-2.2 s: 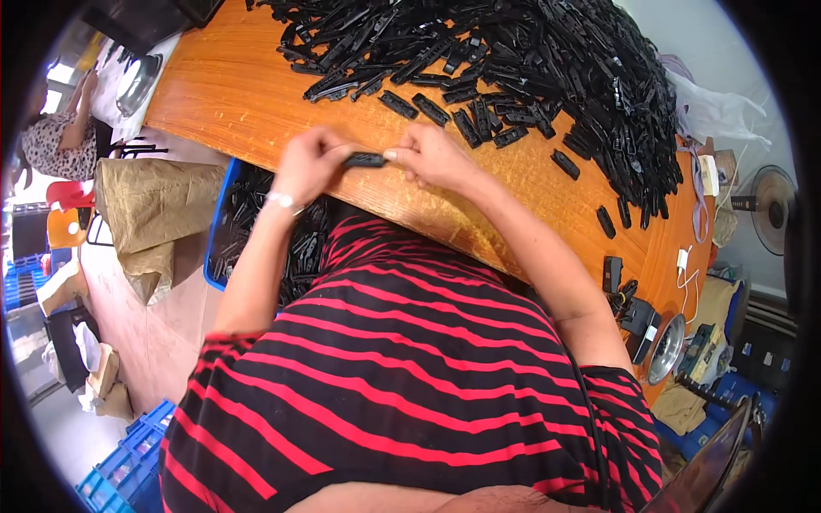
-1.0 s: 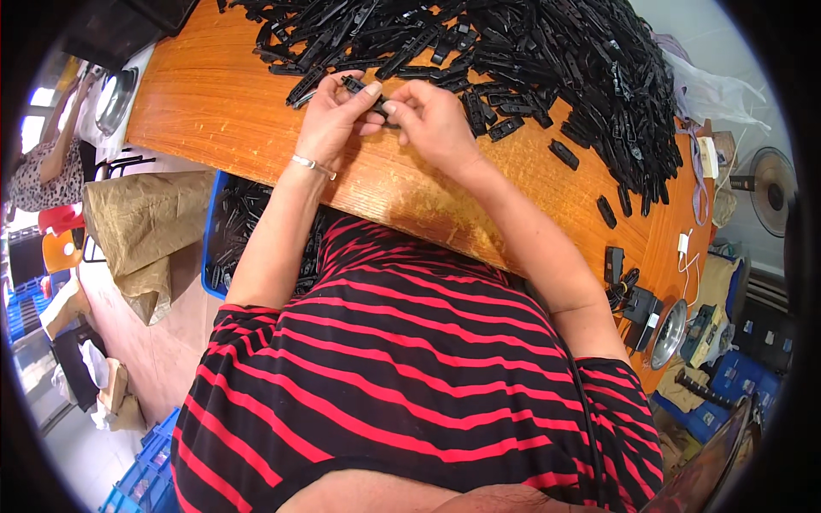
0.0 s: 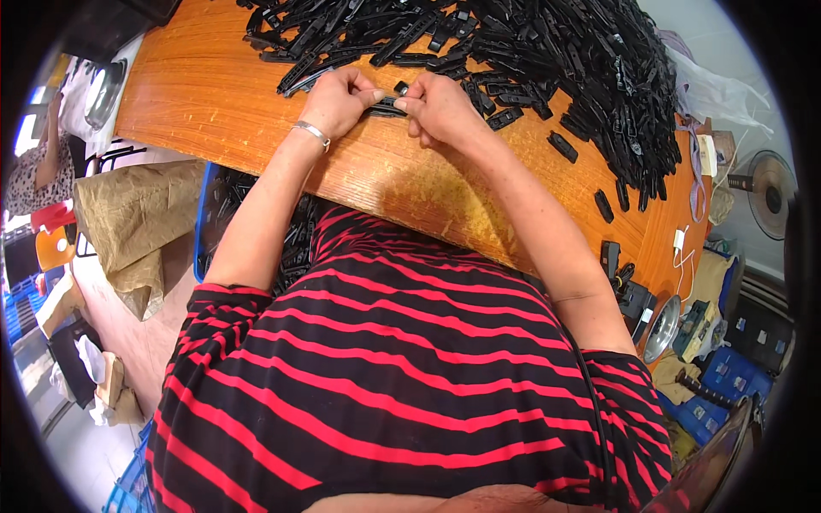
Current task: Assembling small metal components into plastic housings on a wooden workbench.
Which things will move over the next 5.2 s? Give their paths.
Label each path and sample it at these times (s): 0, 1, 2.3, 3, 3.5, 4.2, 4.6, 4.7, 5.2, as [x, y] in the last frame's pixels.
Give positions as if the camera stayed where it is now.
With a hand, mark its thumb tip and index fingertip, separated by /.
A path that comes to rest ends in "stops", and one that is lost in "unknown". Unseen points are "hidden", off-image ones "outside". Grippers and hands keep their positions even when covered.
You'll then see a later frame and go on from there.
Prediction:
black plastic housing: hidden [378, 112] [379, 120] [324, 150] hidden hidden hidden hidden hidden
long black clip insert: hidden [307, 83] [379, 110] [324, 144] hidden hidden hidden hidden hidden
black plastic housing: hidden hidden hidden [449, 102] [408, 109] [370, 118] [368, 119] [368, 122] [374, 117]
long black clip insert: hidden hidden hidden hidden [295, 75] [373, 97] [368, 112] [368, 116] [374, 109]
left hand: [379, 94]/[366, 96] [301, 94]/[292, 81] [365, 99]/[354, 100] [301, 136]/[294, 141] [293, 86]/[286, 72] [359, 100]/[353, 85] [359, 100]/[350, 99] [359, 103]/[349, 106] [367, 97]/[347, 100]
right hand: [398, 103]/[412, 105] [381, 123]/[386, 108] [393, 106]/[400, 112] [405, 131]/[423, 127] [422, 120]/[426, 114] [386, 89]/[387, 90] [381, 112]/[388, 112] [384, 114]/[395, 111] [379, 113]/[401, 114]

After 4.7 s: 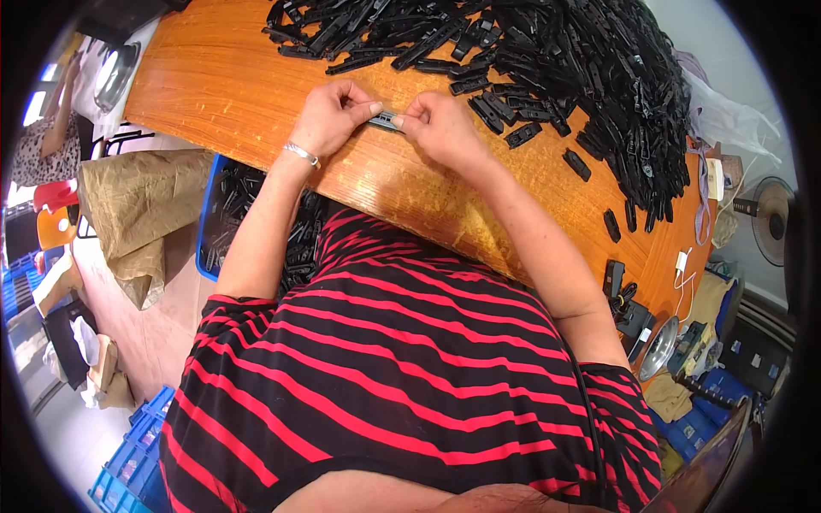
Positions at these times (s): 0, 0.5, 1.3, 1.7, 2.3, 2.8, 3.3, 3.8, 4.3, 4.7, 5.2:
black plastic housing: hidden hidden hidden hidden hidden [397, 104] [379, 116] [381, 119] [378, 125] [363, 131] hidden
long black clip insert: hidden hidden hidden hidden [353, 60] [353, 64] [372, 86] [381, 111] [380, 116] [365, 124] hidden
left hand: [376, 104]/[365, 106] [384, 99]/[364, 100] [378, 104]/[359, 105] [375, 103]/[359, 99] [237, 184]/[236, 172] [342, 76]/[335, 64] [348, 85]/[349, 86] [367, 107]/[357, 109] [370, 114]/[350, 117] [350, 122]/[331, 124] [326, 78]/[323, 65]
right hand: [400, 117]/[412, 115] [395, 116]/[418, 118] [393, 114]/[415, 116] [389, 119]/[413, 117] [424, 86]/[438, 83] [412, 105]/[414, 102] [392, 75]/[398, 58] [394, 108]/[401, 112] [393, 112]/[405, 120] [381, 123]/[396, 130] [419, 77]/[418, 67]

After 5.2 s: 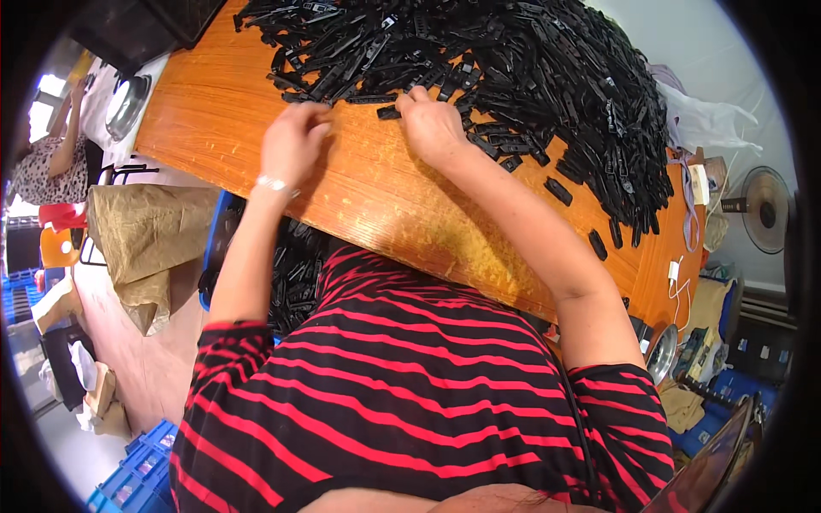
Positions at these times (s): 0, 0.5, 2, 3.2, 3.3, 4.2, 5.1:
black plastic housing: [393, 112] [378, 146] [372, 149] hidden hidden hidden hidden
long black clip insert: [371, 99] [371, 110] [372, 144] hidden hidden hidden hidden
black plastic housing: hidden hidden hidden hidden [377, 144] [393, 147] [373, 167]
long black clip insert: hidden hidden hidden [367, 106] [379, 117] [393, 137] [374, 160]
left hand: [325, 123]/[322, 111] [353, 115]/[344, 114] [363, 133]/[349, 136] [370, 113]/[358, 117] [375, 106]/[367, 110] [383, 128]/[372, 129] [354, 153]/[342, 154]
right hand: [409, 121]/[407, 111] [385, 141]/[391, 127] [385, 143]/[407, 138] [369, 141]/[380, 117] [375, 128]/[387, 112] [404, 132]/[410, 138] [392, 163]/[409, 166]

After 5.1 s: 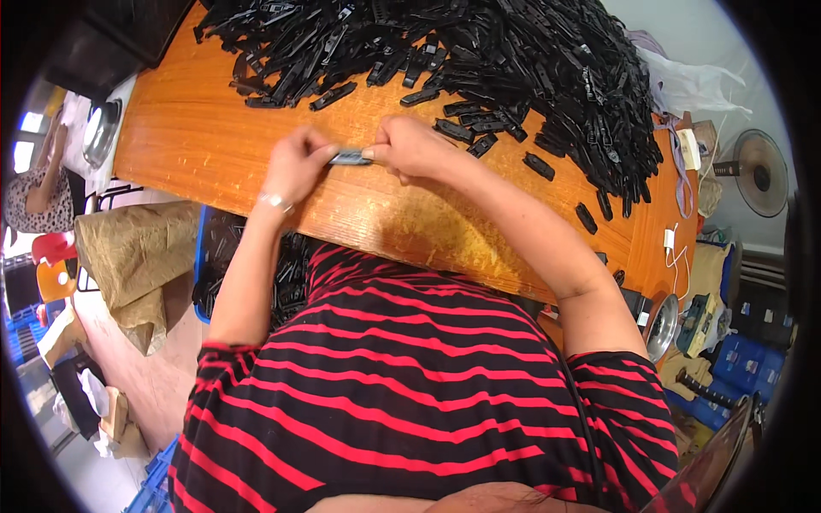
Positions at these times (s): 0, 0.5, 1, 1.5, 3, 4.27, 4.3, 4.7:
black plastic housing: [419, 96] [412, 106] [360, 144] [360, 144] hidden hidden hidden hidden
long black clip insert: [332, 95] [332, 95] [345, 105] [356, 132] hidden hidden hidden hidden
black plastic housing: [453, 131] [453, 131] [453, 131] hidden [427, 139] [360, 145] stops
left hand: [330, 148]/[318, 150] [290, 131]/[281, 121] [333, 112]/[328, 103] [343, 124]/[340, 124] [223, 184]/[217, 181] [339, 129]/[340, 117] [340, 129]/[340, 116] [346, 133]/[340, 133]
right hand: [368, 155]/[387, 157] [424, 107]/[427, 98] [371, 125]/[369, 114] [370, 125]/[382, 135] [435, 144]/[438, 129] [362, 119]/[365, 122] [364, 121]/[369, 123] [361, 131]/[378, 133]

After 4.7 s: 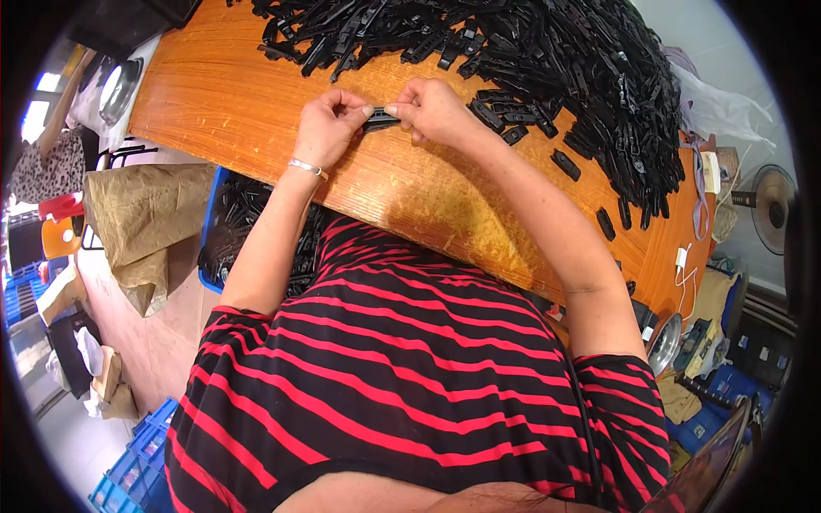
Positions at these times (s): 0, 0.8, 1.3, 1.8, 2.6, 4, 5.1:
black plastic housing: hidden hidden [483, 110] [442, 102] [384, 127] [383, 127] hidden
long black clip insert: hidden hidden hidden [345, 63] [371, 98] [384, 120] hidden
black plastic housing: hidden hidden hidden hidden [513, 135] [513, 135] [477, 142]
left hand: [371, 109]/[364, 108] [372, 116]/[358, 117] [224, 199]/[218, 199] [345, 74]/[331, 69] [364, 108]/[355, 103] [374, 120]/[360, 119] [389, 55]/[388, 40]
right hand: [386, 108]/[403, 111] [387, 118]/[408, 124] [481, 127]/[493, 111] [443, 113]/[456, 101] [391, 80]/[404, 77] [393, 122]/[412, 126] [480, 149]/[483, 137]

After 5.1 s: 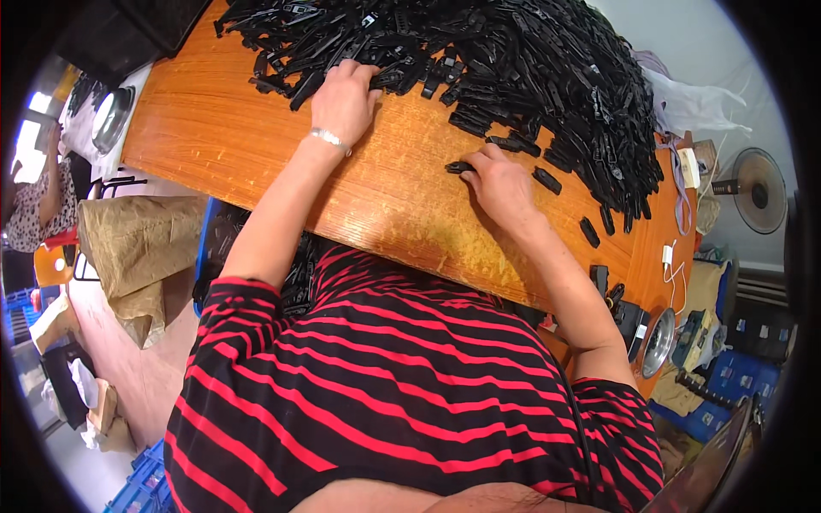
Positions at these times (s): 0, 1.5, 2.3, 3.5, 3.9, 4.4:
black plastic housing: [462, 167] [385, 164] [386, 168] hidden hidden hidden
long black clip insert: [378, 77] [385, 153] [386, 158] hidden hidden hidden
long black clip insert: hidden hidden hidden [388, 152] [386, 158] [339, 128]
left hand: [376, 86]/[374, 71] [370, 145]/[365, 144] [370, 147]/[363, 151] [363, 145]/[361, 146] [366, 154]/[364, 152] [317, 140]/[318, 138]
right hand: [466, 173]/[468, 162] [401, 151]/[404, 151] [397, 154]/[408, 159] [412, 279]/[405, 263] [417, 294]/[413, 287] [415, 148]/[414, 125]

